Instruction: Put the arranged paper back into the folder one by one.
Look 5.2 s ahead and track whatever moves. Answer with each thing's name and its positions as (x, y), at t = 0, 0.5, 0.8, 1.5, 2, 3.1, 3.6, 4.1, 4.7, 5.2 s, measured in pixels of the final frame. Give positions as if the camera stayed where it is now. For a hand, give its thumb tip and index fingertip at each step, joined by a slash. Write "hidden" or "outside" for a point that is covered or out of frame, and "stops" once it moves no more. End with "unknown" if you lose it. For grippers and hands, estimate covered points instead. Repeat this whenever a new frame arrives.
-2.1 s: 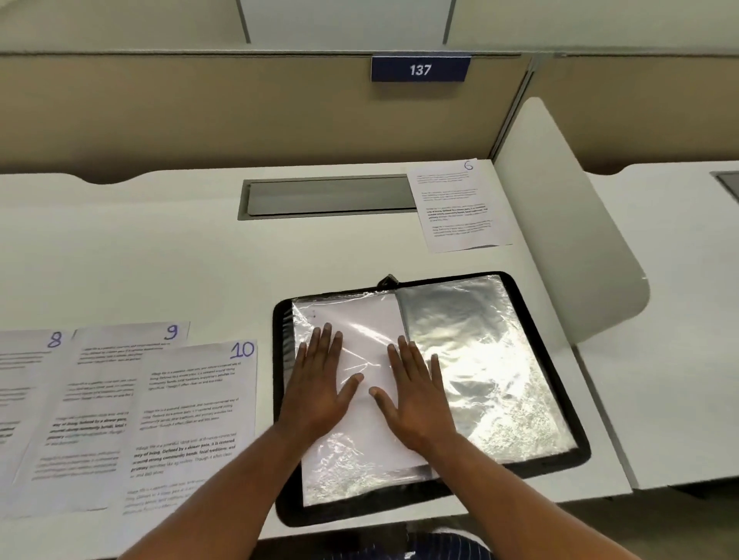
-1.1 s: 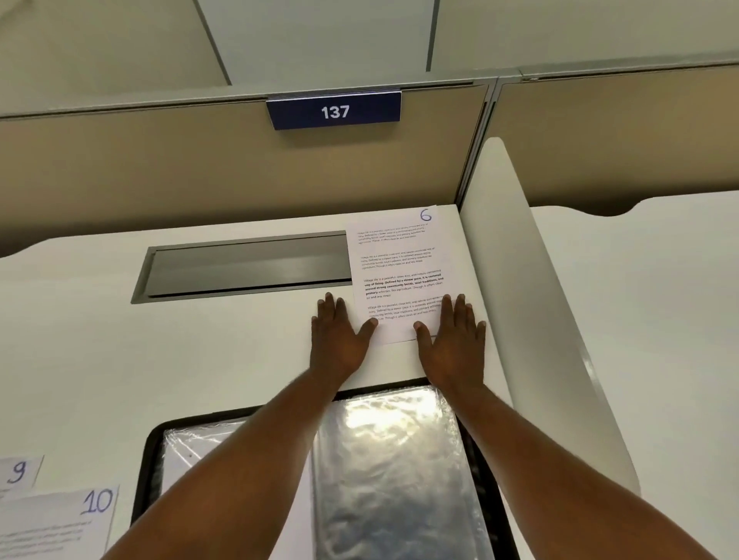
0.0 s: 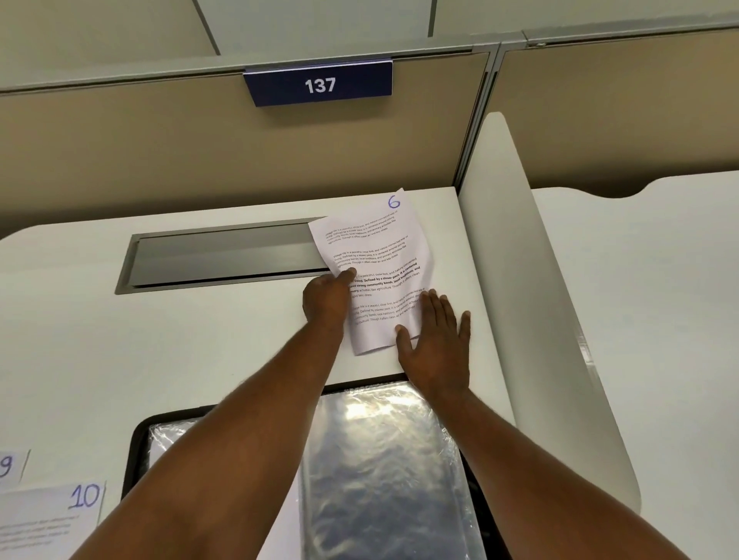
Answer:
printed sheet numbered 6: (374, 270) (375, 260) (360, 287) (357, 302) (354, 298) (366, 376) (337, 522) outside outside outside
left hand: (356, 268)/(347, 280) (365, 280)/(338, 270) (353, 293)/(302, 276) (343, 311)/(300, 283) (340, 313)/(297, 284) (301, 394)/(301, 400) (259, 544)/outside outside outside outside
right hand: (404, 327)/(429, 294) (413, 323)/(426, 299) (417, 308)/(431, 291) (382, 291)/(409, 279) (373, 292)/(389, 293) (440, 397)/(453, 409) outside outside outside outside

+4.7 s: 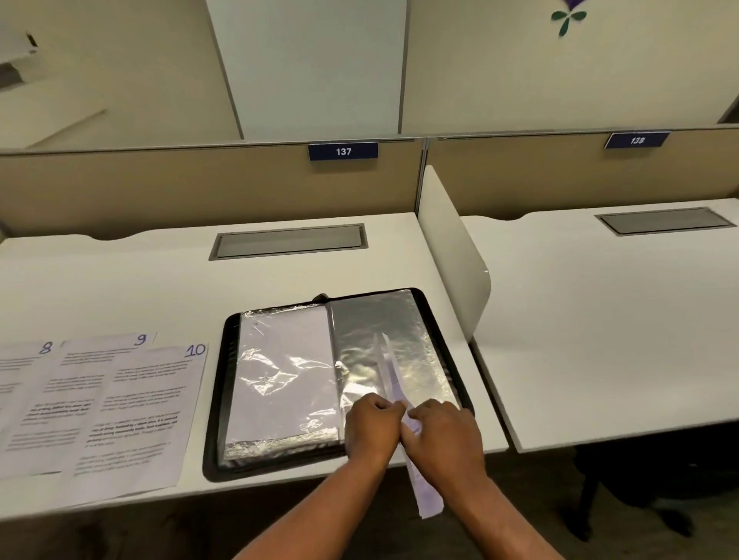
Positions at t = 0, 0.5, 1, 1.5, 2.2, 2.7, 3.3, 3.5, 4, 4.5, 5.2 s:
printed sheet numbered 6: (404, 413) (428, 446) (435, 455) (437, 459) (408, 451) (406, 449) (404, 430) (407, 414) (398, 455) (409, 455) (404, 440)
left hand: (403, 401)/(396, 414) (424, 417)/(418, 437) (391, 430)/(386, 417) (385, 414)/(381, 418) (368, 406)/(375, 407) (377, 406)/(377, 408) (377, 409)/(377, 408) (379, 409)/(378, 407) (381, 417)/(379, 415) (387, 420)/(385, 418) (382, 423)/(381, 424)
right hand: (403, 418)/(409, 415) (433, 454)/(437, 461) (450, 475)/(454, 465) (451, 484)/(456, 467) (439, 499)/(434, 480) (424, 486)/(420, 476) (407, 470)/(407, 460) (419, 453)/(412, 440) (433, 432)/(435, 422) (466, 517)/(477, 507) (423, 527)/(422, 525)

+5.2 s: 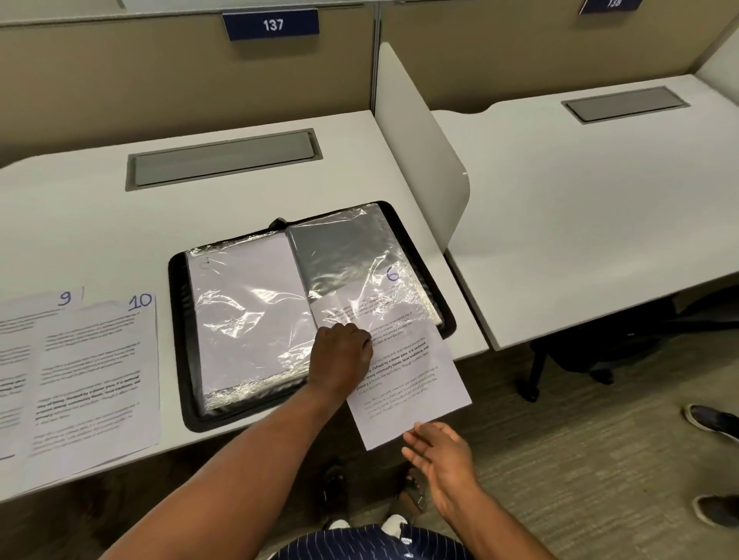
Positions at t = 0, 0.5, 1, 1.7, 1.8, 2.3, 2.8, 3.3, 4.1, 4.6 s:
printed sheet numbered 6: (389, 356) (385, 333) (390, 346) (365, 287) (362, 282) (350, 271) (346, 272) (300, 246) (272, 311) (279, 287)
clear plastic folder sleeve: (358, 277) (362, 280) (362, 279) (364, 281) (362, 279) (350, 271) (346, 272) (300, 246) (274, 316) (280, 291)
left hand: (365, 344)/(364, 344) (365, 338)/(362, 344) (367, 346)/(365, 350) (364, 345)/(364, 348) (366, 343)/(364, 347) (360, 347)/(361, 339) (355, 343)/(352, 333) (324, 277)/(316, 288) (214, 355)/(197, 360) (203, 364)/(192, 332)
right hand: (416, 429)/(415, 427) (410, 401)/(409, 397) (401, 414)/(403, 406) (383, 354)/(384, 355) (379, 345)/(380, 344) (374, 337)/(372, 335) (393, 301)/(395, 308) (326, 333)/(320, 321) (256, 343)/(264, 304) (246, 350)/(258, 311)

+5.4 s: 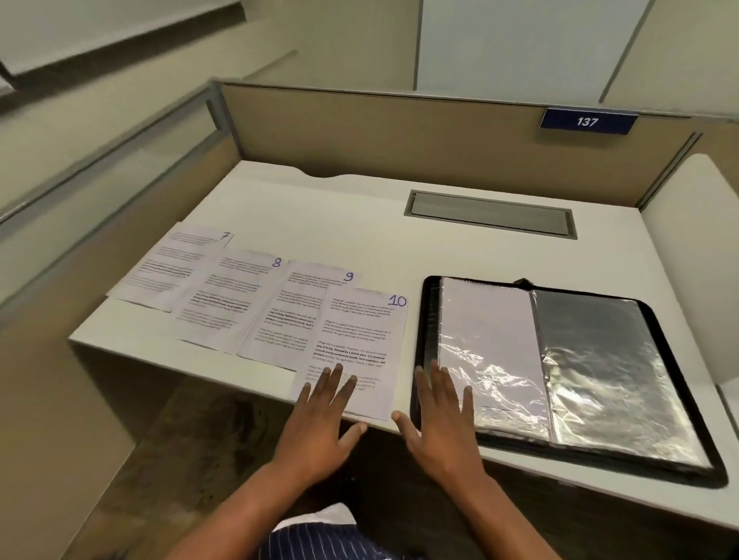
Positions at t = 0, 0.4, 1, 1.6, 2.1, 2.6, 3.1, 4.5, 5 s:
printed sheet numbered 7: (169, 267) (169, 267) (169, 267) (169, 267) (176, 273) (159, 269) (169, 231) (263, 303) (350, 348)
left hand: (361, 419)/(348, 368) (293, 382)/(281, 335) (139, 293)/(137, 268) (144, 282)/(129, 260) (146, 285)/(131, 261) (123, 266)/(125, 258) (113, 231)/(115, 229) (227, 289)/(213, 301) (340, 355)/(327, 356)
right hand: (396, 412)/(419, 364) (314, 381)/(338, 338) (152, 308)/(186, 284) (149, 330)/(176, 310) (153, 331)/(177, 312) (158, 295)/(182, 280) (180, 258)/(195, 250) (277, 313)/(288, 300) (353, 366)/(359, 350)

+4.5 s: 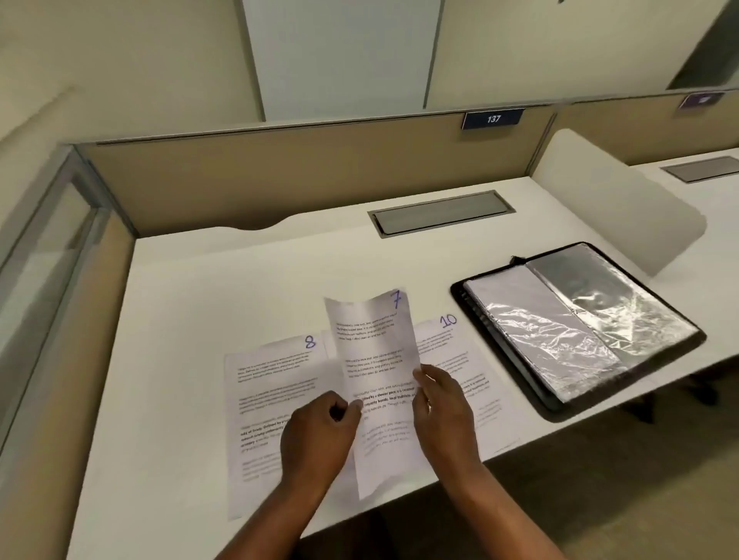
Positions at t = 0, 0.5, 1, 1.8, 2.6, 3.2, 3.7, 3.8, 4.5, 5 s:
printed sheet numbered 7: (379, 390) (520, 384) (602, 342) (689, 338) outside outside outside outside outside outside
left hand: (359, 397)/(349, 421) (537, 394)/(527, 402) (601, 346)/(592, 348) (670, 334)/(669, 337) (688, 360)/(664, 344) (665, 339)/(659, 337) (655, 335)/(657, 341) (649, 337)/(657, 342) (661, 325)/(660, 332) (666, 343)/(653, 320)
right hand: (419, 391)/(416, 371) (533, 397)/(528, 380) (610, 361)/(599, 351) (680, 351)/(671, 348) outside outside outside outside outside outside

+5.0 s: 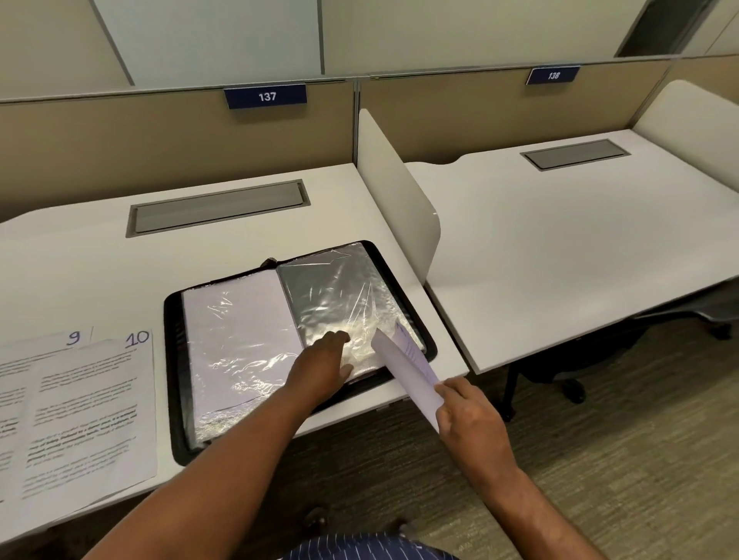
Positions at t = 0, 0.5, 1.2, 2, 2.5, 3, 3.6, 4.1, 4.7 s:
printed sheet numbered 7: (416, 376) (436, 370) (388, 388) (391, 377) (382, 378) (383, 388) (367, 391) (376, 394) (376, 378)
left hand: (349, 367)/(347, 339) (374, 346)/(370, 349) (370, 341)/(370, 341) (360, 342)/(360, 342) (357, 341)/(357, 342) (355, 359)/(355, 355) (359, 366)/(364, 353) (376, 354)/(377, 352) (376, 364)/(373, 364)
right hand: (446, 412)/(439, 392) (455, 421)/(456, 397) (414, 433)/(409, 416) (421, 406)/(419, 388) (394, 415)/(392, 392) (405, 373)/(399, 360) (403, 377)/(409, 371) (424, 450)/(430, 443) (404, 443)/(406, 443)

